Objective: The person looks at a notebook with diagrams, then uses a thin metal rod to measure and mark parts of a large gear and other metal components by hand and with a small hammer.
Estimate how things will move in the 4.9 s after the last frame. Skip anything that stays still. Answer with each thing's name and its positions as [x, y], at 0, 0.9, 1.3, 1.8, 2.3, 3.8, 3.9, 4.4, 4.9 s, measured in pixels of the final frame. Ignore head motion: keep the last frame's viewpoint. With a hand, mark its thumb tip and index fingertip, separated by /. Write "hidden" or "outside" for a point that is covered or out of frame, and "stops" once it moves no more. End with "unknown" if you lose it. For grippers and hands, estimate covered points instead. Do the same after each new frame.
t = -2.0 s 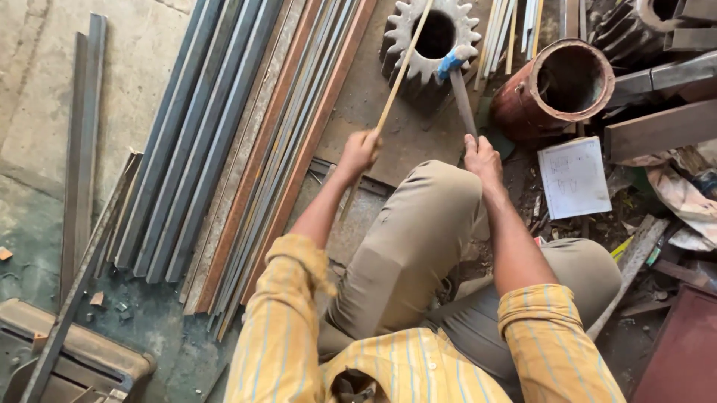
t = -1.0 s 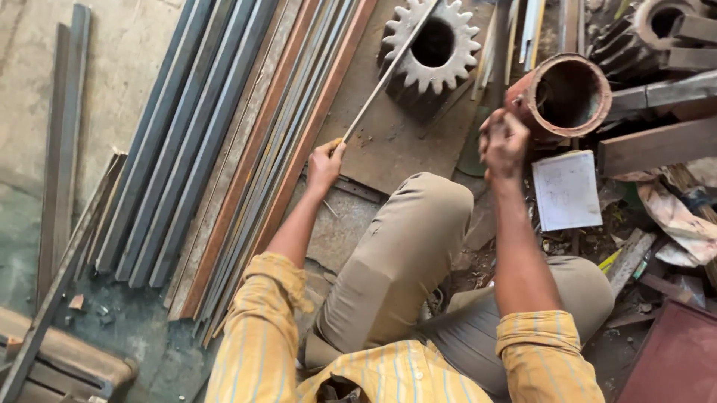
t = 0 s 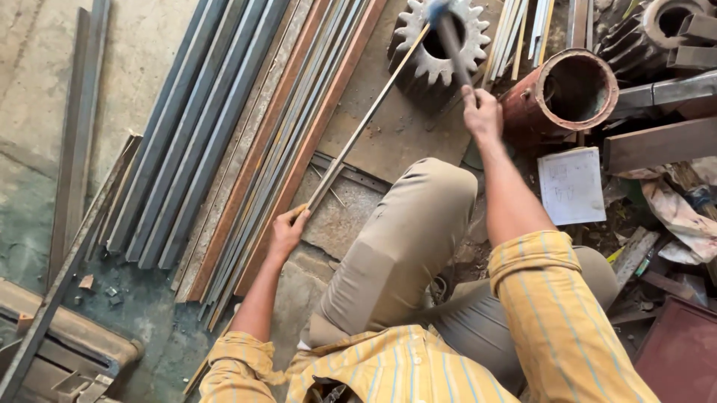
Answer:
small hammer with blue head: [454, 50] [477, 95] [465, 60] [474, 75] [472, 78] [483, 62] [472, 80] [471, 86] [466, 88]
thin yellowish metal rod: [356, 134] [434, 48] hidden hidden hidden [376, 107] [384, 96] [530, 63] [594, 26]
left hand: [307, 213]/[304, 207] [419, 101]/[425, 112] [542, 17]/[569, 19] [563, 6]/[574, 46] outside/[587, 29] [333, 201]/[334, 212] [349, 184]/[350, 195] [522, 117]/[556, 68] [556, 44]/[609, 51]
right hand: [474, 80]/[473, 93] [483, 131]/[488, 147] [483, 134]/[486, 143] [477, 138]/[487, 142] [471, 144]/[485, 149] [482, 105]/[479, 118] [476, 119]/[478, 130] [480, 141]/[488, 126] [479, 140]/[487, 130]

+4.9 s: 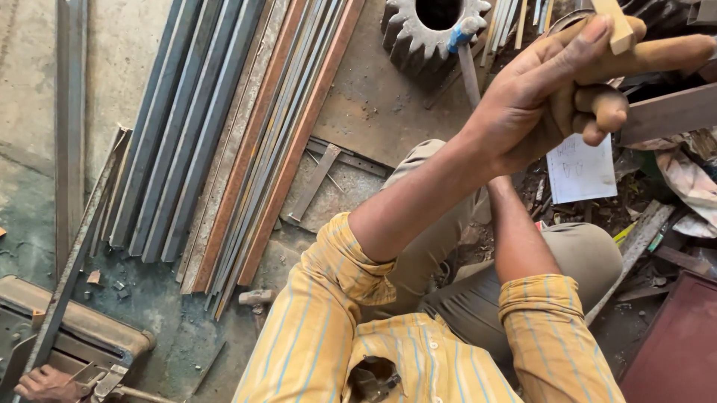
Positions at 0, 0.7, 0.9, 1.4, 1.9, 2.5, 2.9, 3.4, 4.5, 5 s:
small hammer with blue head: [468, 73] [468, 76] [469, 80] [465, 76] [476, 73] [474, 15] [499, 98] [464, 140] [463, 143] [473, 147]
thin yellowish metal rod: [611, 16] [609, 19] [601, 30] [600, 39] [388, 70] [380, 79] [372, 73] [415, 1] hidden hidden
left hand: [567, 37]/[626, 42] [582, 3]/[637, 21] [571, 14]/[627, 37] [569, 10]/[612, 73] [352, 151]/[351, 164] [317, 192]/[313, 193] [291, 209]/[294, 218] [357, 97]/[352, 110] [252, 176]/[227, 167] [261, 193]/[252, 191]
right hand: [482, 127]/[491, 116] [481, 127]/[488, 123] [481, 126]/[487, 124] [478, 125]/[482, 130] [482, 110]/[475, 132] [469, 66]/[475, 74] [512, 131]/[525, 125] [479, 157]/[477, 144] [471, 154]/[474, 139] [473, 155]/[476, 141]

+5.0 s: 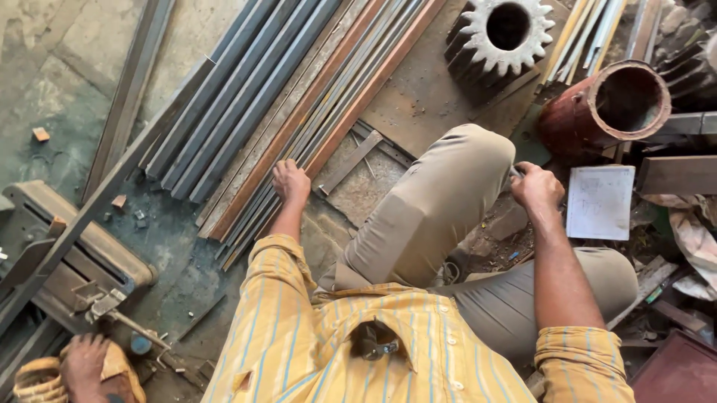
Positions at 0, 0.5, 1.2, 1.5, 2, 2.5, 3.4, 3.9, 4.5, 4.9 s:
small hammer with blue head: [514, 170] [511, 171] [510, 173] [511, 174] [508, 169] [572, 102] [653, 64] [648, 74] [622, 74] [596, 66]
thin grey metal rod: hidden [351, 85] [435, 91] [436, 111] [446, 107] [473, 84] [424, 129] [434, 130] [444, 127] [454, 114]
left hand: [301, 168]/[293, 164] [307, 169]/[297, 169] [381, 155]/[377, 169] [368, 182]/[363, 201] [361, 193]/[355, 201] [422, 135]/[415, 148] [377, 171]/[369, 177] [380, 177]/[372, 184] [373, 184]/[363, 197] [362, 190]/[352, 205]
right hand: [513, 178]/[519, 165] [513, 182]/[520, 169] [514, 186]/[519, 175] [514, 186]/[520, 173] [519, 192]/[523, 185] [568, 141]/[564, 144] [674, 58]/[658, 55] [638, 94]/[616, 106] [612, 93]/[600, 100] [584, 96]/[572, 105]

